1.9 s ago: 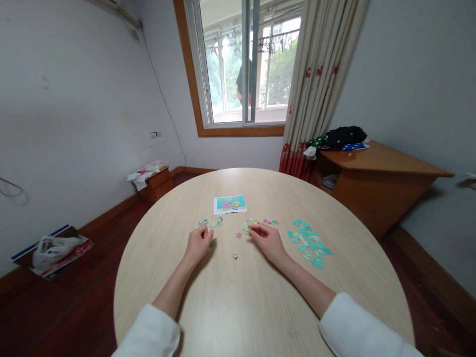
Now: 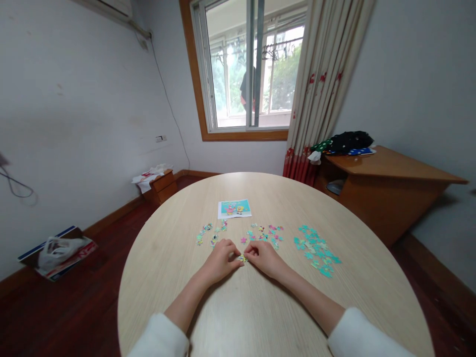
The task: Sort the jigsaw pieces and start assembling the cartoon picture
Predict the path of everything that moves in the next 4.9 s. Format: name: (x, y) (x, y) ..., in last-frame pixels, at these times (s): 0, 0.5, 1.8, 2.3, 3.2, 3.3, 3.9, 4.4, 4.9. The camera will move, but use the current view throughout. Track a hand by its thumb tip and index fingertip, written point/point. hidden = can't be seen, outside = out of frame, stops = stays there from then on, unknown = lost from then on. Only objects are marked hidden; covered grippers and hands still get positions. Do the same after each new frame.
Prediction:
left hand: (243, 264)/(240, 259) (245, 265)/(242, 260) (233, 242)/(234, 243) (227, 239)/(228, 243) (229, 241)/(232, 243) (227, 239)/(230, 240) (222, 229)/(219, 232) (227, 235)/(222, 232) (231, 236)/(225, 235)
right hand: (246, 255)/(245, 259) (247, 257)/(245, 257) (247, 251)/(254, 250) stops

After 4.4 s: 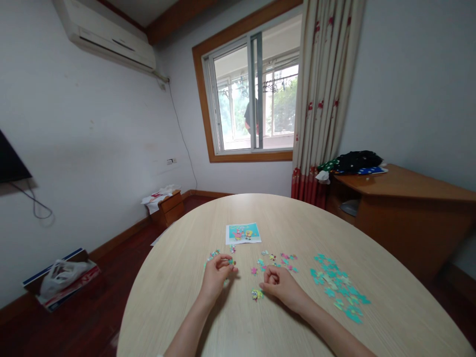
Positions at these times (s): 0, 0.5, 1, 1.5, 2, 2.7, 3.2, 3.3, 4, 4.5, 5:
teal jigsaw piece: (232, 262) (233, 265) (235, 268) (238, 269) (241, 273) (249, 292) stops
left hand: (237, 265)/(231, 261) (241, 267)/(235, 265) (238, 265)/(235, 266) (243, 275)/(238, 266) (246, 280)/(242, 271) (251, 300)/(249, 292) (251, 301)/(252, 295) (251, 301)/(252, 296) (250, 300)/(251, 294) (248, 297)/(251, 296) (247, 296)/(250, 295)
right hand: (259, 287)/(268, 285) (259, 284)/(268, 284) (260, 285)/(269, 285) (259, 285)/(268, 284) (259, 286)/(269, 284) (260, 287)/(269, 285) (259, 287)/(269, 286) (259, 287)/(268, 285) (265, 291)/(264, 290) (263, 296)/(254, 295) (262, 295)/(253, 295)

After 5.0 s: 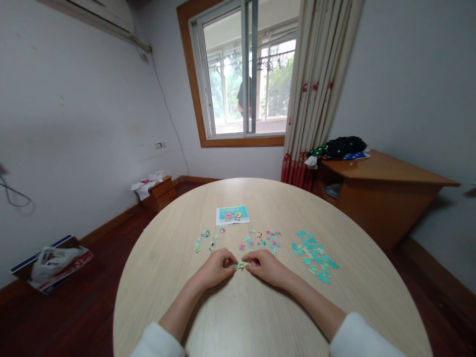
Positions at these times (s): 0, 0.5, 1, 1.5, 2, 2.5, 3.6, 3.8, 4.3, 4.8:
left hand: (234, 268)/(237, 267) (236, 267)/(238, 270) (231, 265)/(239, 267) (229, 263)/(237, 267) (229, 266)/(238, 270) (227, 261)/(231, 269) (227, 263)/(234, 268) (227, 263)/(234, 268) (227, 264)/(234, 268) (199, 244)/(202, 244)
right hand: (248, 267)/(240, 267) (248, 267)/(240, 267) (248, 265)/(240, 266) (255, 263)/(245, 267) (254, 263)/(245, 268) (256, 261)/(252, 269) (256, 262)/(247, 267) stops

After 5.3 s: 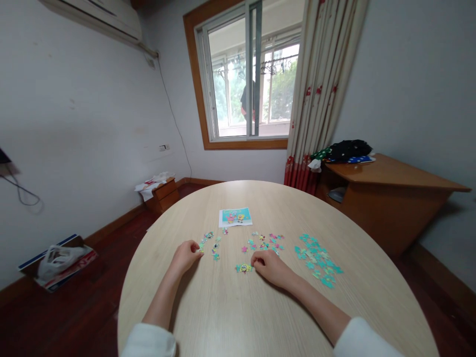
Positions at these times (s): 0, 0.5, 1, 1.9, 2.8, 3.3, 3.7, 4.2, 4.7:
yellow-green jigsaw piece: (199, 251) (199, 249) (211, 246) (213, 243) (214, 245) (214, 244) (215, 246) (214, 246) (218, 249)
left hand: (201, 253)/(198, 251) (201, 253)/(199, 250) (214, 243)/(212, 244) (215, 243)/(212, 240) (217, 245)/(213, 242) (218, 245)/(212, 242) (219, 247)/(217, 242) (220, 247)/(215, 247) (221, 250)/(221, 249)

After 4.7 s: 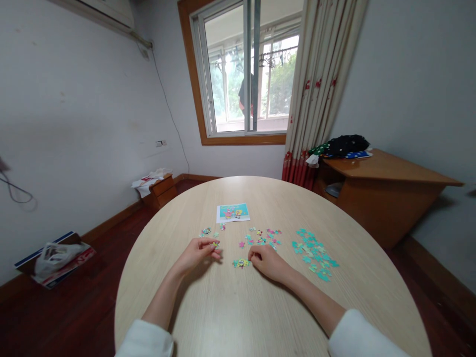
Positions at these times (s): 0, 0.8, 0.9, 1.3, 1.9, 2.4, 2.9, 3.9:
yellow-green jigsaw piece: (216, 245) (221, 250) (224, 251) (234, 253) (238, 255) (241, 256) (246, 245) (249, 247)
left hand: (218, 245)/(218, 245) (225, 250)/(224, 253) (227, 251)/(226, 254) (234, 255)/(233, 257) (237, 255)/(235, 261) (238, 257)/(234, 262) (230, 247)/(223, 258) (194, 232)/(194, 241)
right hand: (256, 258)/(248, 264) (255, 257)/(248, 261) (255, 256)/(247, 260) (249, 254)/(245, 255) (242, 253)/(240, 255) (245, 248)/(247, 255) (246, 244)/(247, 251) (249, 251)/(251, 249)

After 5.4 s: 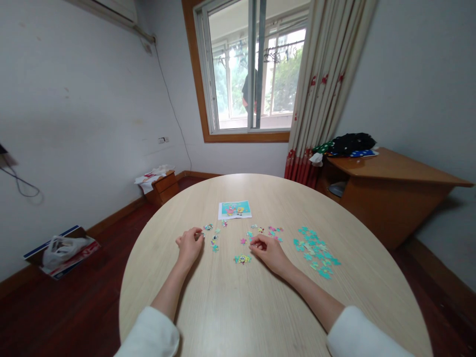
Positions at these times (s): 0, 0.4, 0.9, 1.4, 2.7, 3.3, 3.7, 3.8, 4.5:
pink and blue patterned jigsaw piece: (225, 223) (225, 223) (225, 223) (225, 223) hidden hidden (220, 240) stops
left hand: (201, 235)/(203, 233) (203, 238)/(203, 237) (203, 238)/(202, 238) (203, 235)/(203, 234) (223, 239)/(226, 239) (219, 242)/(228, 241) stops

